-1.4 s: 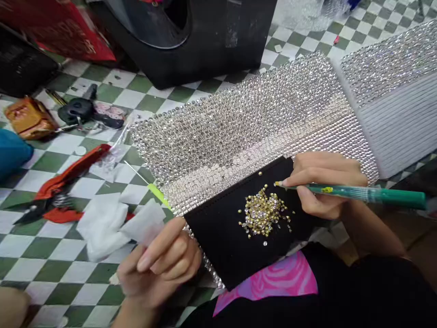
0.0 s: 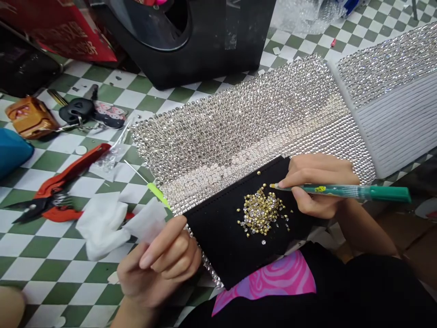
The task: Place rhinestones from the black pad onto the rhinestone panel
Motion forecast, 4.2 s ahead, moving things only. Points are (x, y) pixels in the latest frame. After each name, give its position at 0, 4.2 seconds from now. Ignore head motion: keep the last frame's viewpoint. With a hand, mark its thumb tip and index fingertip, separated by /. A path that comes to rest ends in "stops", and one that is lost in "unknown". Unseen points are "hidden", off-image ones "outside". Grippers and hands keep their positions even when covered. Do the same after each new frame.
left hand: (139, 242)/(148, 268) (142, 228)/(146, 253)
right hand: (291, 184)/(283, 194) (303, 189)/(293, 182)

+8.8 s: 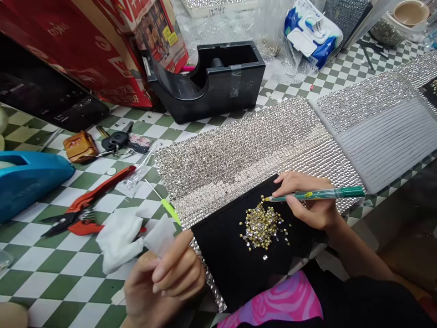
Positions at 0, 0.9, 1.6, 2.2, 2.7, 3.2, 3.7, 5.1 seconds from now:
green rhinestone picker pen: (315, 195) (319, 197) (317, 198) (412, 129) (357, 123) (381, 121) (324, 204) (351, 185)
translucent glue piping bag: (160, 241) (162, 240) (160, 241) (163, 238) (162, 235) (167, 236) (183, 272) (182, 268)
left hand: (162, 258)/(160, 275) (166, 262)/(161, 276) (164, 260)/(160, 275) (166, 257)/(160, 274) (167, 253)/(159, 272) (170, 259)/(162, 278) (182, 287)/(188, 277) (185, 285)/(172, 278)
right hand: (284, 198)/(274, 200) (288, 198)/(277, 201) (288, 199)/(277, 202) (369, 120)/(361, 124) (335, 119)/(329, 121) (351, 114)/(343, 119) (291, 207)/(285, 207) (314, 183)/(304, 174)

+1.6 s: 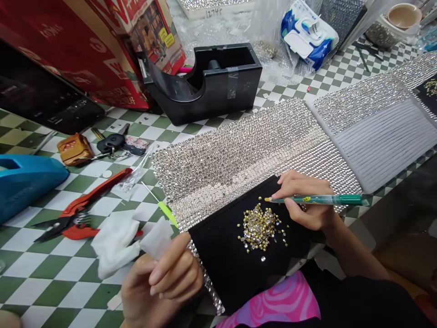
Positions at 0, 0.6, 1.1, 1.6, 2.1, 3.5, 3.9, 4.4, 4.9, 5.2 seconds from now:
green rhinestone picker pen: (314, 200) (405, 131) (353, 124) (377, 122) (321, 205) (347, 187) (316, 199) (315, 202) (357, 172) (377, 119)
translucent glue piping bag: (157, 244) (160, 241) (159, 238) (164, 240) (180, 276) (179, 271) (177, 271) (178, 266) (180, 262) (180, 260)
left hand: (161, 264)/(157, 279) (162, 261)/(157, 277) (164, 257)/(156, 276) (166, 263)/(158, 282) (179, 291)/(184, 281) (181, 290)/(169, 282) (181, 288)/(167, 282) (182, 285)/(168, 282) (175, 289)/(178, 277) (177, 286)/(179, 274)
right hand: (285, 200)/(275, 203) (364, 122)/(356, 126) (332, 120)/(326, 122) (347, 115)/(339, 120) (289, 208)/(282, 209) (311, 184)/(301, 175) (283, 197)/(273, 195) (283, 202)/(274, 203) (324, 169)/(316, 166) (349, 120)/(345, 122)

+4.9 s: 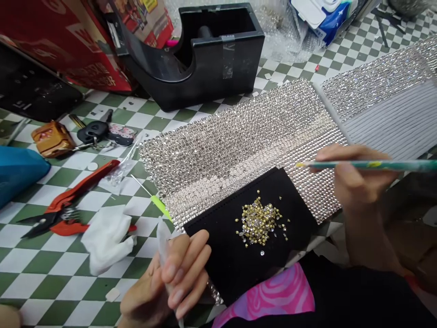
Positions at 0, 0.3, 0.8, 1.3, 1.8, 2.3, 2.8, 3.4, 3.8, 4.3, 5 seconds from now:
green rhinestone picker pen: (372, 165) (397, 103) (376, 107) (387, 138) (329, 210) (328, 217) (353, 159) (373, 112) (381, 112) (317, 206) (339, 201)
translucent glue piping bag: (168, 268) (170, 264) (170, 263) (170, 263) (165, 268) (164, 268) (163, 268) (169, 259) (165, 260) (170, 271) (171, 267)
left hand: (162, 299)/(166, 284) (165, 294)/(168, 280) (171, 293)/(164, 275) (167, 295)/(164, 277) (161, 302)/(158, 282) (145, 305)/(151, 293) (143, 296)/(152, 291) (178, 289)/(169, 285) (164, 301)/(163, 301) (173, 294)/(174, 287) (174, 285)/(180, 279)
right hand: (332, 160)/(323, 158) (363, 105)/(358, 106) (345, 107)/(340, 109) (349, 135)/(344, 133) (292, 210)/(280, 209) (289, 213)/(278, 215) unknown

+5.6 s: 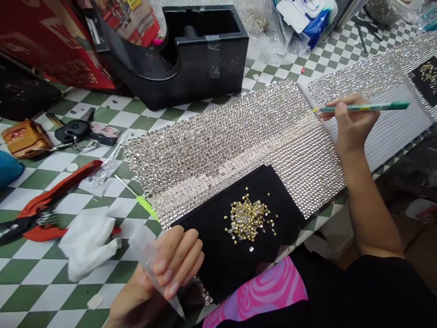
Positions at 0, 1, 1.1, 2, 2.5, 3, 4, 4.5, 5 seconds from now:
green rhinestone picker pen: (361, 108) (328, 196) (310, 205) (307, 200) (304, 203) (325, 164) (355, 108) (338, 199) (329, 204)
translucent glue piping bag: (152, 264) (144, 273) (142, 273) (148, 270) (148, 270) (146, 268) (144, 260) (142, 264) (140, 267)
left hand: (156, 284)/(158, 284) (133, 301)/(140, 306) (132, 306)/(139, 307) (130, 302)/(148, 294) (134, 301)/(149, 292) (132, 300)/(150, 295) (126, 293)/(154, 282) unknown
right hand: (331, 103)/(326, 110) (284, 192)/(274, 190) (272, 205)/(261, 205) (269, 203)/(259, 202) (267, 203)/(258, 205) unknown

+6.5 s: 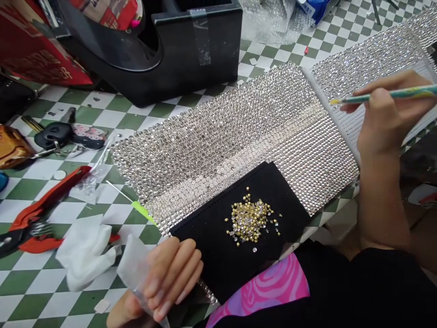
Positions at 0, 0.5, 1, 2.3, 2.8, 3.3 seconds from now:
green rhinestone picker pen: (387, 95) (373, 90) (375, 108) (345, 183) (376, 88) (371, 90)
right hand: (365, 96)/(363, 96) (336, 90)/(334, 94) (345, 109)/(341, 106) (303, 180)/(290, 181) (342, 84)/(347, 92) (338, 86)/(337, 96)

